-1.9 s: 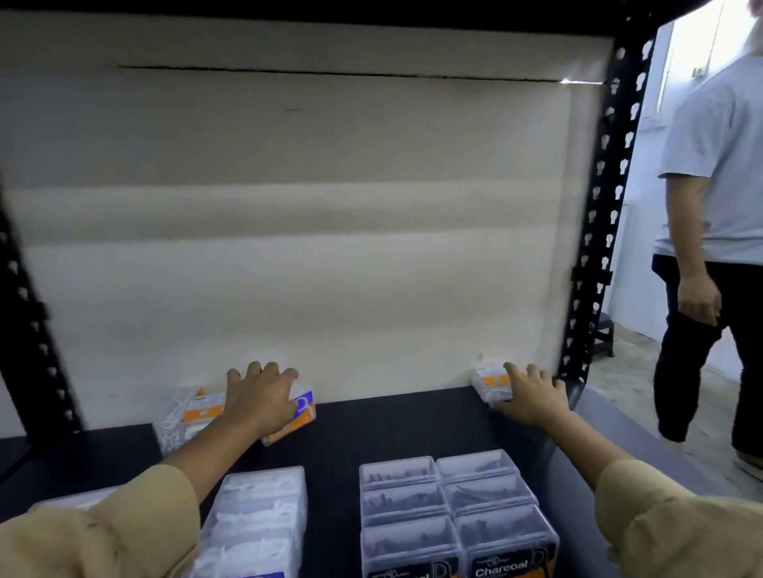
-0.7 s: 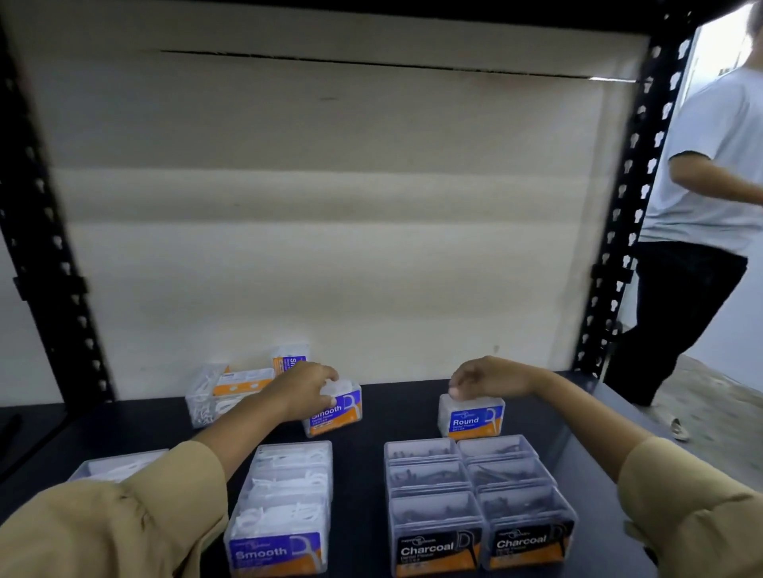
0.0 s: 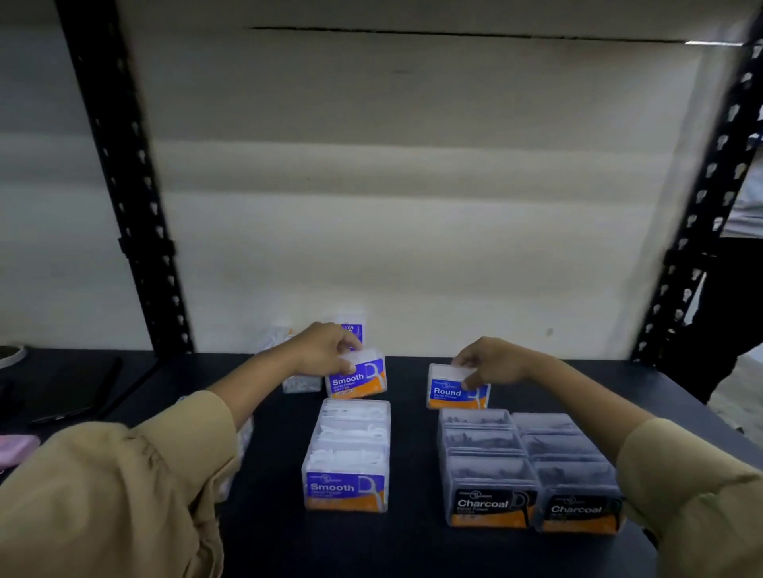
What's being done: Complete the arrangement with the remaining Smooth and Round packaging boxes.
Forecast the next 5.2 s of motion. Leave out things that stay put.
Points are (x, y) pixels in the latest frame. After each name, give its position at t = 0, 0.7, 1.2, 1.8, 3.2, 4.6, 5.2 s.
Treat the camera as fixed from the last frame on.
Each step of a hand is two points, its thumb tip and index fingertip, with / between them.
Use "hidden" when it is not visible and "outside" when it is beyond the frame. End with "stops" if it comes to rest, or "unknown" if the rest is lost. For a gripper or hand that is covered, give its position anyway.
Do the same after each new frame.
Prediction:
Smooth floss pick box: (356, 374) (356, 392) stops
Round floss pick box: (458, 387) (408, 375) (363, 357) (217, 347) (187, 395) (192, 378) (192, 378)
Smooth floss pick box: (349, 330) (349, 330) (349, 330) (349, 330) (349, 330) (396, 361) (439, 380)
Round floss pick box: (304, 346) (304, 346) (304, 346) (304, 346) (304, 346) (316, 348) (365, 367)
left hand: (354, 368)/(360, 347) (362, 372)/(373, 360) (365, 352)/(372, 325) (230, 341)/(236, 315) (252, 363)/(251, 375) (319, 343)/(317, 326) (362, 357)/(361, 340)
right hand: (461, 385)/(453, 372) (419, 360)/(419, 342) (385, 345)/(385, 316) (315, 444)/(336, 387) (311, 433)/(329, 388) (389, 342)/(394, 319) (420, 365)/(421, 339)

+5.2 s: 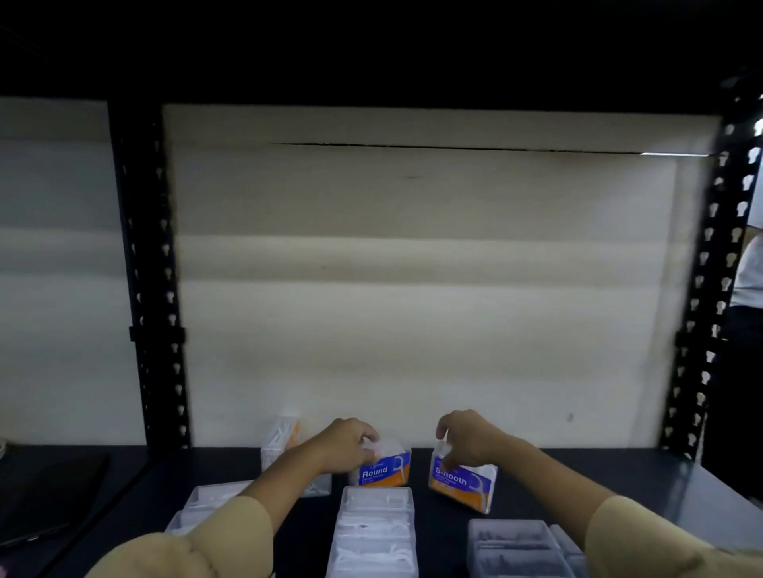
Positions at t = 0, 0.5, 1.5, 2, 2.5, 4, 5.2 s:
Smooth floss pick box: (463, 480) (463, 478) (383, 473) (380, 476) stops
Round floss pick box: (381, 466) (368, 470) (232, 468) (238, 476) stops
Smooth floss pick box: (317, 485) (317, 485) (317, 485) (317, 485) (317, 485) (366, 451) (372, 463)
Round floss pick box: (280, 443) (280, 443) (280, 443) (280, 443) (280, 443) (283, 455) (248, 460)
left hand: (378, 453)/(376, 431) (359, 456)/(367, 436) (217, 467)/(240, 447) (242, 461)/(252, 470) (238, 466)/(248, 477) (269, 449)/(299, 425) (239, 440)/(264, 444)
right hand: (441, 462)/(439, 430) (452, 465)/(449, 439) (376, 465)/(365, 460) (382, 460)/(369, 475) (381, 467)/(369, 485) (375, 461)/(380, 431) (375, 445)/(378, 459)

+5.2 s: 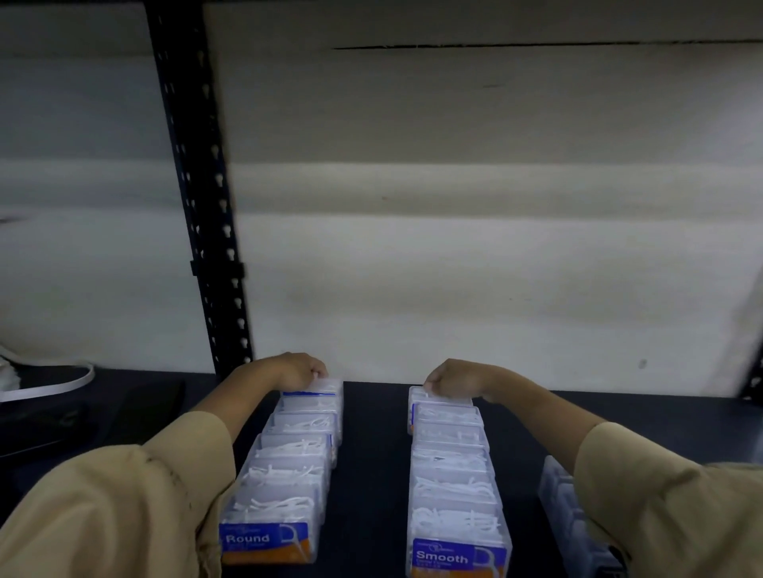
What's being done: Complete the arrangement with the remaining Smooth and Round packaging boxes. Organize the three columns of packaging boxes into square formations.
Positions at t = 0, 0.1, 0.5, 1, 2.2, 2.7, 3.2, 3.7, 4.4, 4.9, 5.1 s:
Smooth floss pick box: (449, 436) (449, 436) (449, 436) (449, 436) (449, 436) (449, 436) (449, 436) (449, 436) (449, 436) (432, 433) (428, 432)
Smooth floss pick box: (452, 460) (452, 460) (452, 460) (452, 460) (452, 460) (452, 460) (452, 460) (452, 460) (440, 457) (431, 456) (428, 455)
block of Charcoal floss pick boxes: (572, 524) (572, 524) (572, 524) (572, 524) (677, 543) outside outside outside outside stops
left hand: (303, 372)/(325, 377) (301, 376)/(325, 380) (303, 380)/(325, 384) (375, 371)/(389, 362) outside/(622, 457) outside/(707, 462) outside/(748, 459) outside/(752, 461) (579, 557)/(544, 446) (481, 558)/(446, 490) (463, 541)/(449, 468)
right hand: (439, 382)/(439, 395) (437, 381)/(438, 396) (432, 384)/(443, 405) (480, 378)/(470, 378) outside/(684, 462) outside outside outside (669, 547)/(590, 465) (459, 470)/(444, 426) (459, 468)/(440, 427)

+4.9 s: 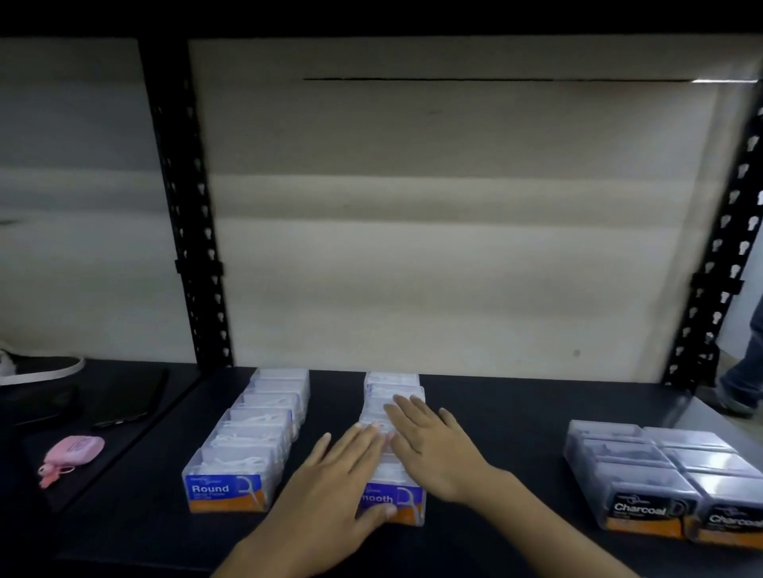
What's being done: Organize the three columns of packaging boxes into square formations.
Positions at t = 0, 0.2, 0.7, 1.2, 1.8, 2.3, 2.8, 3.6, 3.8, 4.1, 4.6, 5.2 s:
Smooth floss pick box: (379, 406) (376, 406) (411, 416) (445, 424) (441, 424) (462, 447) (474, 451) (494, 454) stops
Smooth floss pick box: (396, 391) (396, 391) (396, 391) (396, 391) (396, 391) (396, 391) (396, 391) (395, 409) (394, 409) (394, 408) (391, 408) (406, 413)
Smooth floss pick box: (392, 379) (392, 379) (392, 379) (392, 379) (392, 379) (392, 379) (392, 379) (394, 379) (394, 378) (404, 380) (445, 403) (472, 418)
Smooth floss pick box: (376, 424) (374, 424) (417, 449) (455, 466) (454, 464) (481, 493) (491, 499) (504, 500) stops
pair of Smooth floss pick boxes: (391, 486) (391, 485) (366, 485) (385, 462) (395, 459) (420, 481) (433, 486) (420, 482) stops
left hand: (398, 492)/(382, 449) (386, 481)/(384, 430) (346, 481)/(337, 460) (384, 469)/(374, 410) (411, 478)/(420, 403) (439, 499)/(447, 419) (455, 503)/(461, 426) (380, 404)/(385, 354) (384, 416)/(390, 373) (382, 403)/(389, 375) (376, 398)/(381, 384) (412, 404)/(424, 390)
right hand: (392, 431)/(386, 398) (392, 429)/(383, 400) (427, 446)/(417, 405) (476, 465)/(450, 416) (448, 478)/(435, 404) (476, 502)/(450, 422) (485, 509)/(463, 425) (406, 410)/(401, 361) (395, 415)/(390, 366) (404, 380)/(400, 377) (464, 389)/(455, 381) (479, 399)/(461, 400)

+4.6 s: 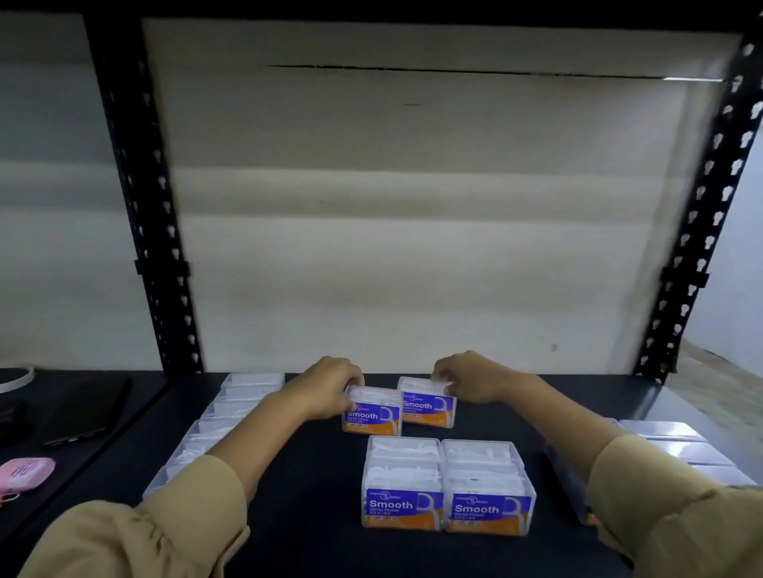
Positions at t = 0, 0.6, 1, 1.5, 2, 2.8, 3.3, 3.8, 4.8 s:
Round floss pick box: (232, 409) (232, 409) (232, 409) (232, 409) (232, 409) (232, 409) (232, 409) (220, 422) (235, 445)
Smooth floss pick box: (372, 411) (387, 416) (400, 424) (411, 428) (419, 426) (410, 426) stops
Smooth floss pick box: (427, 403) (455, 418) (470, 427) (462, 431) (459, 428) (472, 427) (480, 425) stops
Round floss pick box: (216, 428) (216, 428) (216, 428) (216, 428) (216, 428) (216, 428) (216, 428) (203, 435) (238, 485)
pair of Round floss pick boxes: (176, 467) (176, 467) (176, 467) (176, 467) (176, 467) (176, 467) (198, 496) (201, 499) (177, 475)
left hand: (357, 402)/(361, 387) (393, 407)/(405, 391) (402, 414)/(422, 412) (437, 461)/(416, 392) (426, 520)/(414, 411) (389, 483)/(393, 401) (202, 518)/(218, 430) (195, 504)/(227, 440) (154, 478)/(189, 416)
right hand: (446, 389)/(437, 381) (461, 399)/(443, 400) (470, 420)/(450, 422) (451, 461)/(450, 404) (471, 521)/(459, 421) (439, 498)/(425, 418) (244, 459)/(234, 430) (213, 426)/(213, 409) (235, 489)/(216, 429)

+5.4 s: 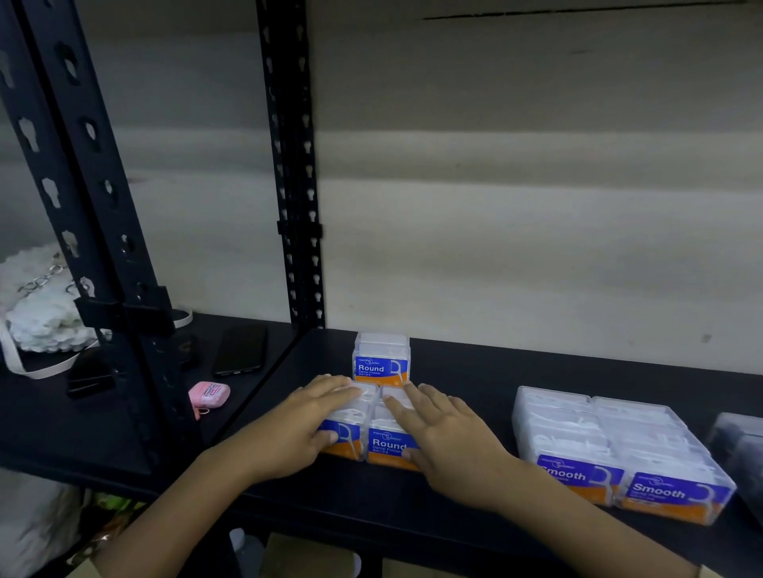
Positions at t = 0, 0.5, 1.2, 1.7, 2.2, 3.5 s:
Round floss pick box: (393, 403) (412, 403) (412, 403) (412, 403) (404, 398) (425, 394)
Round floss pick box: (381, 362) (377, 367) (403, 371) (416, 376) (407, 377) (427, 376)
Round floss pick box: (383, 338) (379, 335) (368, 352) (350, 366) (359, 373) (390, 374)
Round floss pick box: (393, 442) (406, 443) (406, 443) (406, 443) (405, 441) (424, 435)
pair of Round floss pick boxes: (345, 427) (333, 425) (333, 425) (333, 425) (333, 423) (377, 421)
left hand: (342, 430)/(364, 380) (365, 329)/(384, 317) (356, 345)/(367, 339) (330, 354)/(358, 345) (366, 364)/(371, 345) (390, 450)/(391, 355)
right hand: (396, 451)/(382, 389) (390, 361)/(385, 337) (409, 362)/(405, 341) (420, 371)/(416, 352) (396, 389)/(401, 364) (421, 456)/(418, 369)

